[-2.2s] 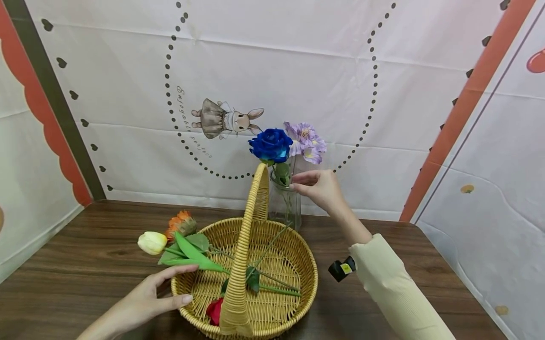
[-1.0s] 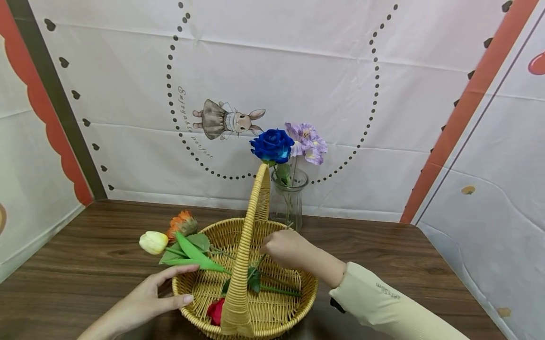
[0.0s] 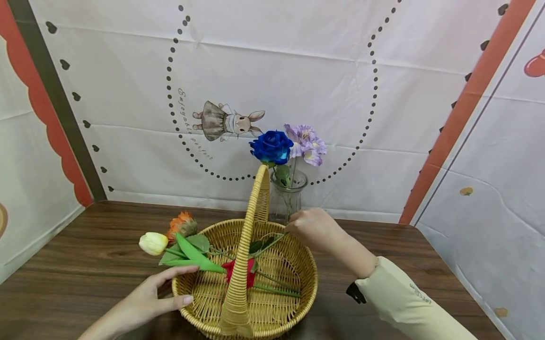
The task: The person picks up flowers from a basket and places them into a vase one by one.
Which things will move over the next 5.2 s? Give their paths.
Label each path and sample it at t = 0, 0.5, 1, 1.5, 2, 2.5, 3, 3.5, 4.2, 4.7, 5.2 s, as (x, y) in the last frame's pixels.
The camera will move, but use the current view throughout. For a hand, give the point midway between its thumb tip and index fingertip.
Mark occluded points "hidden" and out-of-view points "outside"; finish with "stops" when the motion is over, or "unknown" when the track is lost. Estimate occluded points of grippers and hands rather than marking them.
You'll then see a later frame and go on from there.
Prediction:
red rose: (243, 271) (262, 249) (277, 205) (308, 141) (335, 89) (316, 94) (297, 159) stops
right hand: (287, 230) (307, 223) (322, 211) (329, 188) (317, 153) (301, 150) (300, 179) (298, 197) (270, 244) (256, 269) (253, 278)

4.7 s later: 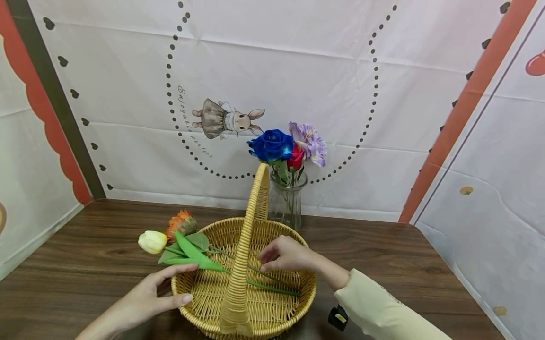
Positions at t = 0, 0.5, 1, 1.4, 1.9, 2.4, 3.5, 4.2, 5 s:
orange sunflower: (183, 226) (184, 226) (185, 223) (193, 204) (197, 176) (222, 193) (296, 168) (341, 90) (351, 51)
right hand: (255, 267) (252, 276) (257, 266) (263, 251) (271, 229) (304, 228) (350, 227) (336, 185) (309, 143)

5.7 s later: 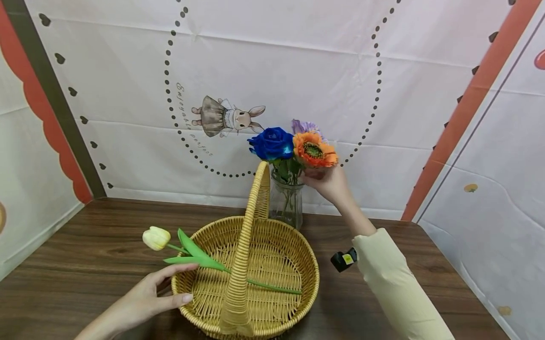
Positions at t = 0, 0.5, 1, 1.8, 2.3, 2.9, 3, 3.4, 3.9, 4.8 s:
pale yellow tulip: (204, 259) (204, 259) (204, 259) (204, 259) (204, 260) (203, 238) (202, 239) (239, 225) (304, 223) (400, 150)
right hand: (297, 162) (300, 203) (272, 243) (247, 283) (246, 284) (257, 246) (259, 240) (294, 222) (346, 221) (374, 190)

